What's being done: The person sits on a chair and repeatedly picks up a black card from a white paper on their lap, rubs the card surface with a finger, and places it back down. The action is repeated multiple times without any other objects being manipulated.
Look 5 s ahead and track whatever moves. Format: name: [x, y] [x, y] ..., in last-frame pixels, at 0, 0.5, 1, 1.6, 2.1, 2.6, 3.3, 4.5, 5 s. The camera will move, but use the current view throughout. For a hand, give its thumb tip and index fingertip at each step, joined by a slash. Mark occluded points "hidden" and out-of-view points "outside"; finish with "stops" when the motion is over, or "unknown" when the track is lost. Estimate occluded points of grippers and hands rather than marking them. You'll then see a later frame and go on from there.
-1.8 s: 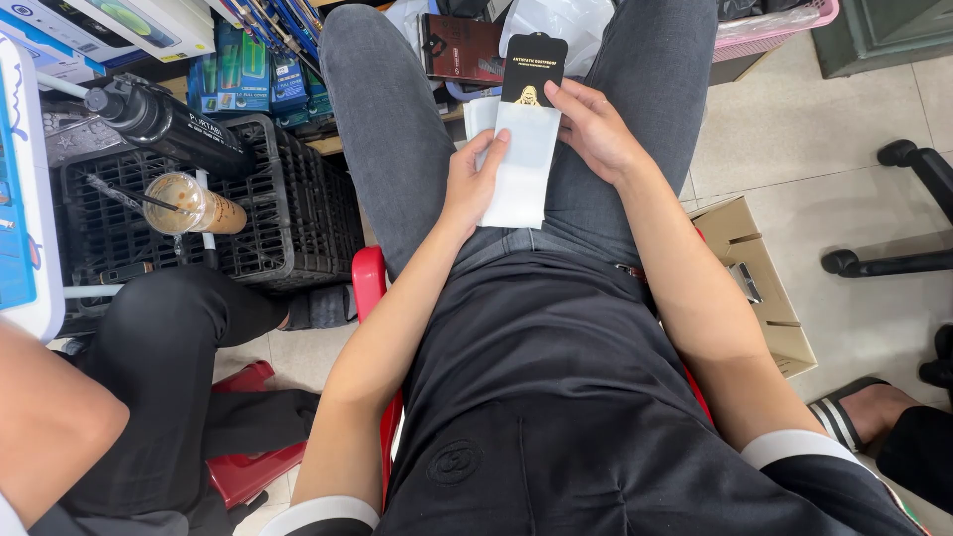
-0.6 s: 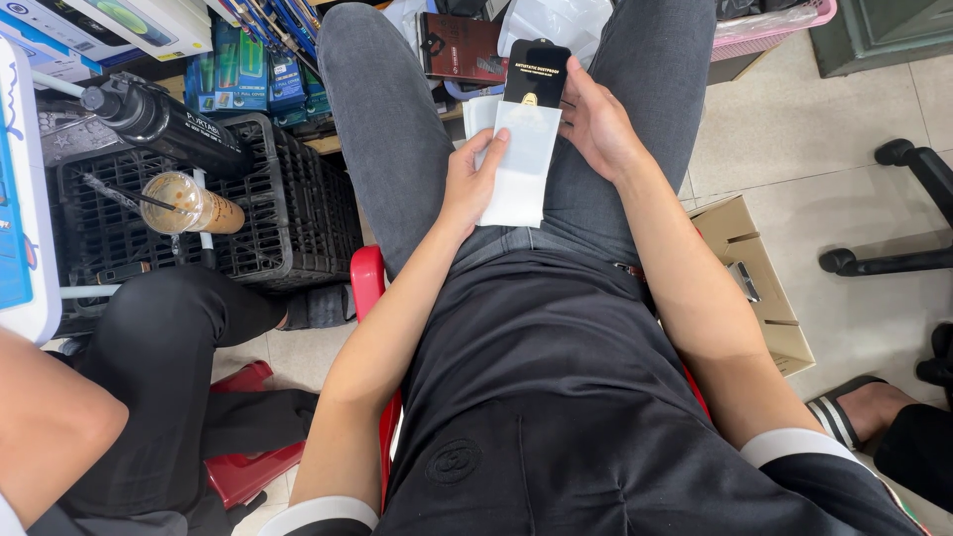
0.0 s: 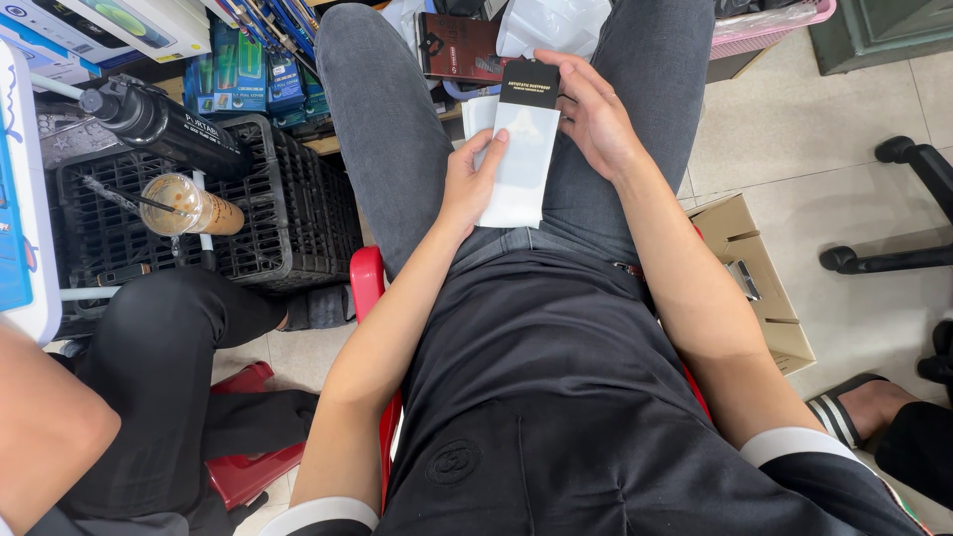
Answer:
black screen protector card with gold logo: [523, 122] [513, 163] [660, 87] hidden hidden hidden hidden hidden hidden
white paper sleeve: [517, 165] [513, 164] [668, 89] [710, 289] [717, 291] [726, 291] stops
white paper sleeve: hidden hidden [513, 160] [524, 162] [535, 168] [529, 168] [517, 160] stops
stack of white paper sleeves: [482, 134] [478, 128] [510, 158] [522, 159] [533, 164] [527, 165] [521, 156] [498, 161] [481, 125]
left hand: [503, 133]/[517, 145] [496, 130]/[512, 136] [507, 136]/[524, 133] [519, 137]/[534, 138] [529, 137]/[546, 141] [522, 140]/[540, 140] [526, 146]/[529, 126] [509, 138]/[505, 126] [518, 142]/[518, 136]
right hand: [562, 65]/[535, 55] [526, 114]/[519, 110] [713, 56]/[717, 44] [727, 288]/[733, 285] [708, 303]/[723, 295] [765, 55]/[774, 37] [523, 112]/[522, 86] [550, 78]/[538, 80] [527, 95]/[537, 112]

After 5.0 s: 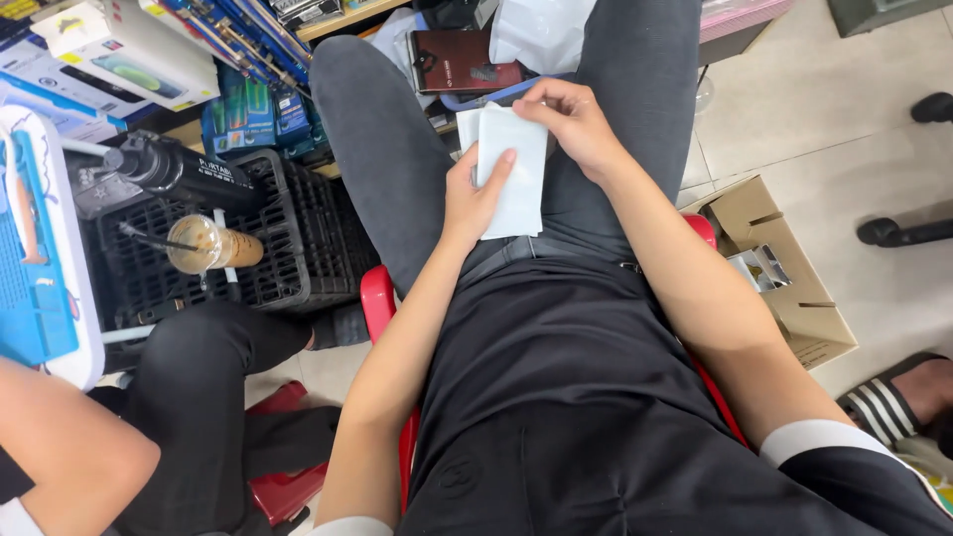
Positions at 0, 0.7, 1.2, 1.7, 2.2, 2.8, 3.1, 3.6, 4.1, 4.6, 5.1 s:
black screen protector card with gold logo: hidden [522, 126] [564, 65] [542, 81] [533, 89] [510, 84] [513, 84] [523, 91] [517, 87] [504, 82] [506, 83]
left hand: [510, 153]/[512, 145] [515, 159]/[519, 146] [512, 159]/[518, 152] [499, 152]/[513, 145] [502, 153]/[514, 144] [486, 146]/[498, 137] [488, 146]/[500, 145] [495, 150]/[507, 143] [491, 148]/[503, 144] [481, 144]/[494, 138] [482, 145]/[495, 140]
right hand: [515, 105]/[527, 121] [533, 80]/[534, 97] [593, 34]/[575, 34] [575, 47]/[556, 43] [557, 61]/[545, 48] [503, 129]/[482, 97] [502, 144]/[476, 129] [522, 97]/[510, 55] [508, 125]/[482, 104] [512, 116]/[491, 83] [517, 106]/[495, 84]

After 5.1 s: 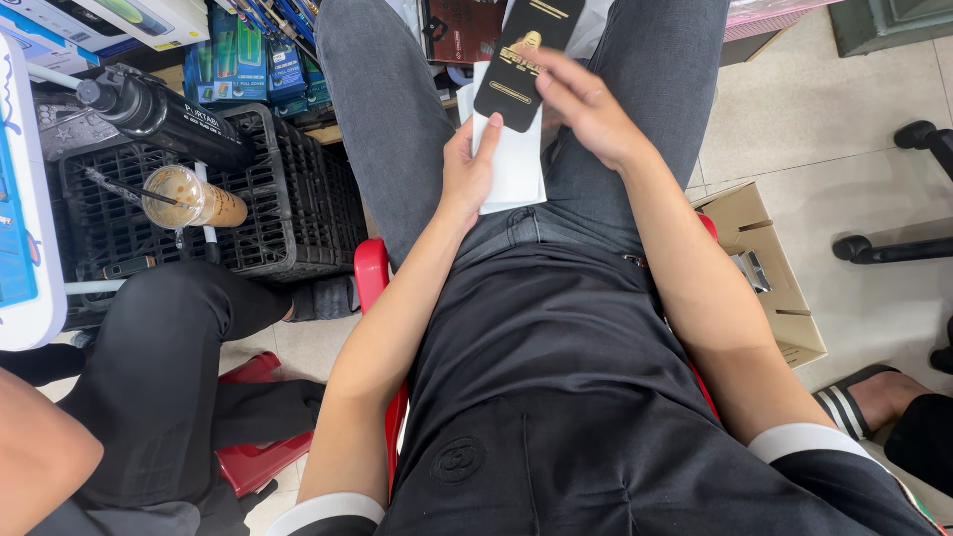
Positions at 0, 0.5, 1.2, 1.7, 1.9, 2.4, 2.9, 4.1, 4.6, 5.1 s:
black screen protector card with gold logo: [527, 54] [511, 49] [522, 51] [531, 60] [534, 60] [547, 68] [540, 63] [544, 67] [523, 54] [538, 61]
right hand: [540, 79]/[517, 53] [533, 86]/[508, 67] [548, 67]/[531, 39] [522, 112]/[502, 69] [517, 131]/[488, 111] [564, 53]/outside [518, 128]/[489, 112] [536, 85]/[523, 38] [523, 115]/[498, 80] [561, 57]/[576, 3]

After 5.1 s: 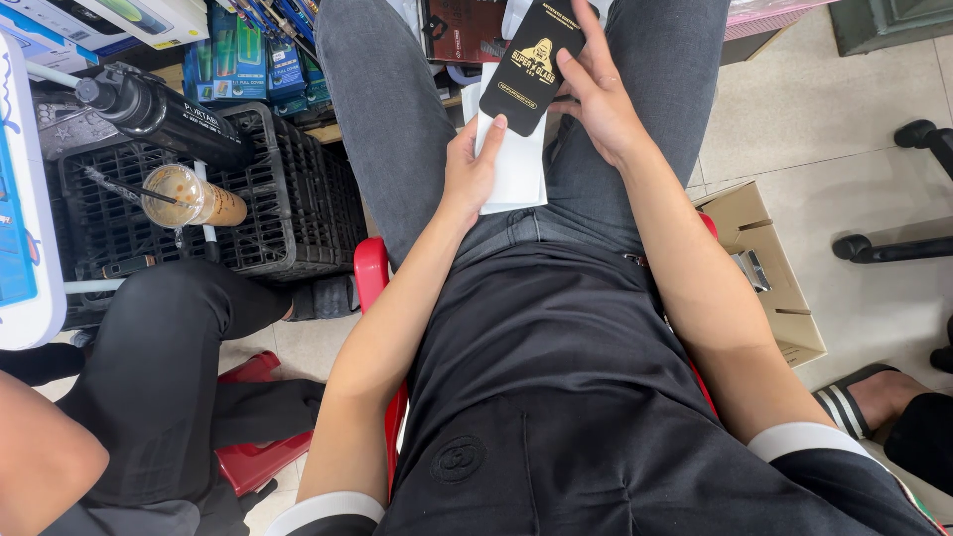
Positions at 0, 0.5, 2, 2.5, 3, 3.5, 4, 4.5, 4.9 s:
black screen protector card with gold logo: [538, 60] [508, 47] [548, 68] [530, 57] [540, 63] [510, 47] [523, 54] [528, 57] [533, 58]
left hand: [502, 119]/[512, 111] [484, 112]/[496, 107] [509, 124]/[519, 115] [497, 119]/[507, 134] [503, 121]/[513, 114] [483, 113]/[496, 108] [492, 115]/[503, 108] [494, 118]/[507, 115] [499, 119]/[510, 117]
right hand: [561, 55]/[576, 1] [518, 119]/[489, 112] [557, 55]/[555, 7] [518, 127]/[491, 93] [567, 47]/outside [518, 124]/[488, 118] [557, 58]/[544, 25] [524, 111]/[503, 66] [529, 97]/[502, 72]

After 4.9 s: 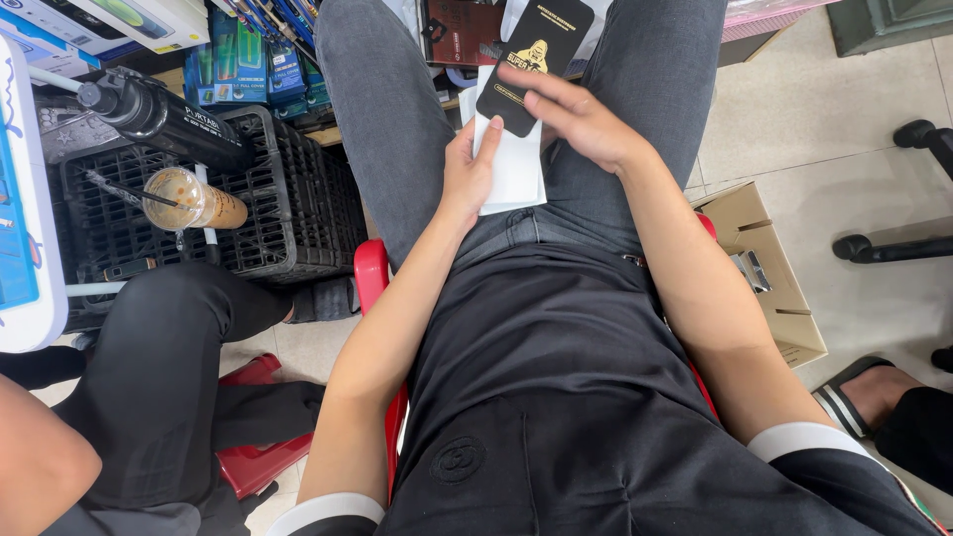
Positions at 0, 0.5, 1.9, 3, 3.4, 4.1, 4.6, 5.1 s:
black screen protector card with gold logo: [532, 60] [544, 67] [525, 56] [550, 62] [551, 67] [568, 26] [576, 23] [560, 45]
white paper sleeve: [511, 141] [516, 146] [508, 139] [523, 142] [521, 157] stops
left hand: [498, 120]/[509, 118] [506, 124]/[517, 121] [492, 118]/[504, 114] [505, 119]/[522, 116] [488, 114]/[510, 130] [501, 118]/[516, 139] stops
right hand: [528, 98]/[501, 73] [540, 74]/[542, 19] [520, 121]/[489, 108] [559, 60]/[551, 46] [560, 59]/[555, 43] [590, 38]/[586, 26] [601, 31]/[596, 20] [585, 42]/[577, 14]

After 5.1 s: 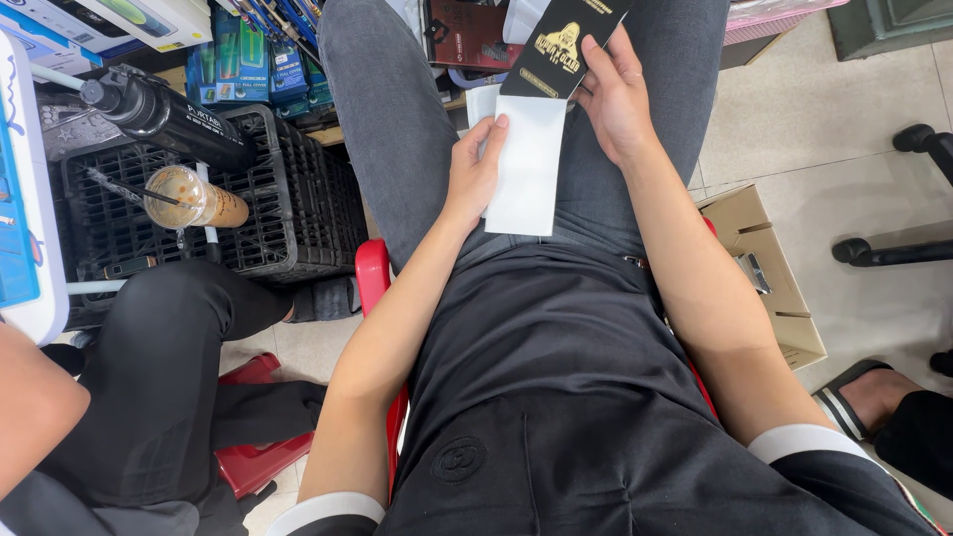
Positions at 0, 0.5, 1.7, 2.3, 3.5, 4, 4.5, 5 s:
black screen protector card with gold logo: [561, 46] [548, 72] [524, 129] [512, 146] [680, 50] hidden hidden hidden
white paper sleeve: [526, 164] [521, 167] [518, 169] [511, 166] [674, 53] [758, 230] [697, 287] [707, 282]
stack of white paper sleeves: [482, 116] [484, 115] [479, 115] [473, 114] [514, 146] [526, 145] stops
left hand: [504, 120]/[521, 134] [505, 121]/[520, 139] [499, 118]/[515, 136] [489, 116]/[509, 130] [494, 121]/[521, 128] [512, 120]/[535, 126] [528, 117]/[547, 127] [522, 118]/[541, 124]
right hand: [587, 42]/[579, 14] [565, 60]/[555, 36] [552, 73]/[546, 71] [539, 91]/[529, 86] [750, 41]/[758, 28] [792, 250]/[817, 237] [716, 298]/[719, 295] [735, 283]/[748, 276]

